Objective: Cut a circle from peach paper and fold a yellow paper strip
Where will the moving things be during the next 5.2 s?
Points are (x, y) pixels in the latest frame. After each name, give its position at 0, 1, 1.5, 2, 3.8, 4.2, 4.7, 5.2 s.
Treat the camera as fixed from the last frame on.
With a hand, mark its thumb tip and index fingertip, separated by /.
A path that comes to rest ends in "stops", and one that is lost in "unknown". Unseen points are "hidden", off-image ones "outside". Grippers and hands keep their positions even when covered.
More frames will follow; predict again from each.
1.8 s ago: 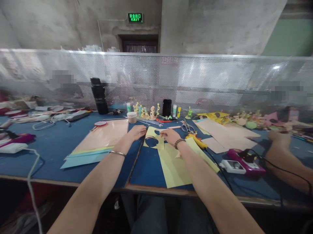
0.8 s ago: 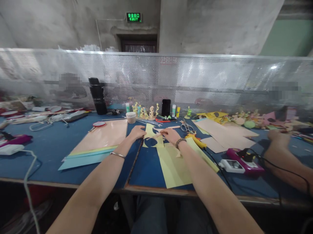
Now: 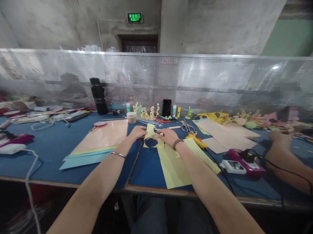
bunch of yellow and peach paper offcuts: (153, 137) (153, 136) (155, 136) (155, 134) (155, 132) (157, 131) (154, 128) (156, 128)
right hand: (158, 135)/(157, 132) (150, 130)/(151, 128) (165, 128)/(166, 126) (156, 129)/(157, 127) (158, 123)/(158, 122) (169, 120)/(170, 119) (169, 127)/(169, 127) (164, 119)/(165, 117)

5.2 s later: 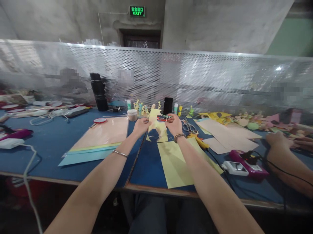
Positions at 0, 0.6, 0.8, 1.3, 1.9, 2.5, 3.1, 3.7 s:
left hand: (151, 119)/(150, 118) (157, 123)/(156, 121) (154, 122)/(154, 120) (152, 120)/(152, 119) (156, 123)/(156, 123) (153, 120)/(154, 120) (156, 118)/(158, 119) (158, 117)/(159, 118)
right hand: (165, 118)/(167, 115) (157, 119)/(158, 116) (161, 117)/(161, 114) (163, 121)/(162, 122) (162, 122)/(161, 121) (162, 119)/(160, 120) (162, 119)/(162, 119) (164, 119)/(163, 120)

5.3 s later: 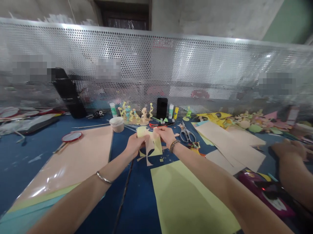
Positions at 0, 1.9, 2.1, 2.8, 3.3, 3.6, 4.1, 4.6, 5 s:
bunch of yellow and peach paper offcuts: (151, 141) (142, 139) (141, 138) (142, 139) (140, 140) (140, 140) (138, 137) (132, 135) (133, 135)
small jagged peach paper scrap: hidden hidden (181, 127) (172, 124) (141, 136) (140, 136) hidden hidden hidden
left hand: (147, 132)/(148, 132) (140, 135)/(141, 135) (138, 134)/(140, 134) (139, 135)/(141, 135) (136, 132)/(138, 131) (138, 133)/(139, 132) (134, 129)/(134, 129) (130, 129)/(131, 129) (130, 130)/(131, 130)

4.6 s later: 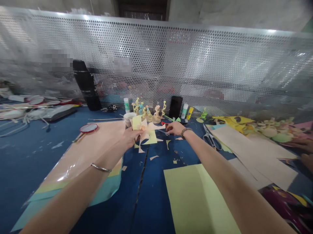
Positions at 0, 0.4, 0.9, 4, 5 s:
right hand: (166, 132)/(166, 130) (168, 134)/(168, 132) (166, 142)/(165, 140) (146, 159)/(149, 158) (161, 165)/(160, 162)

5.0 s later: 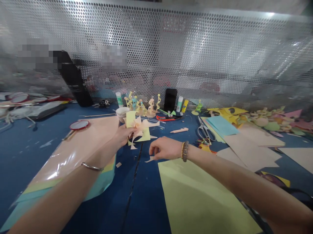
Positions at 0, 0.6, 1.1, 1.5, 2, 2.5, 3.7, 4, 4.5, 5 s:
bunch of yellow and peach paper offcuts: (139, 127) (139, 127) (142, 130) (145, 131) (147, 133) (150, 133) (189, 120) (187, 121) stops
right hand: (155, 159)/(154, 156) (139, 165)/(140, 162) (112, 164)/(116, 159) (130, 141)/(132, 142) (148, 127)/(150, 127) (156, 121)/(157, 122) (194, 117)/(194, 117) (193, 119)/(194, 119) (189, 121)/(189, 118) (188, 122)/(189, 119)

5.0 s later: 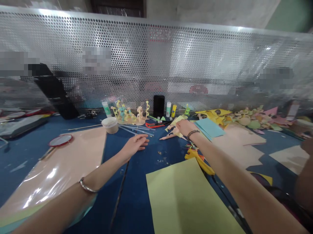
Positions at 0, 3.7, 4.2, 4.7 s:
large yellow paper sheet: (182, 197) (160, 198) (160, 195) (161, 194)
left hand: (147, 136)/(148, 137) (134, 164)/(141, 162) (136, 169)/(142, 162) (143, 189)/(145, 188)

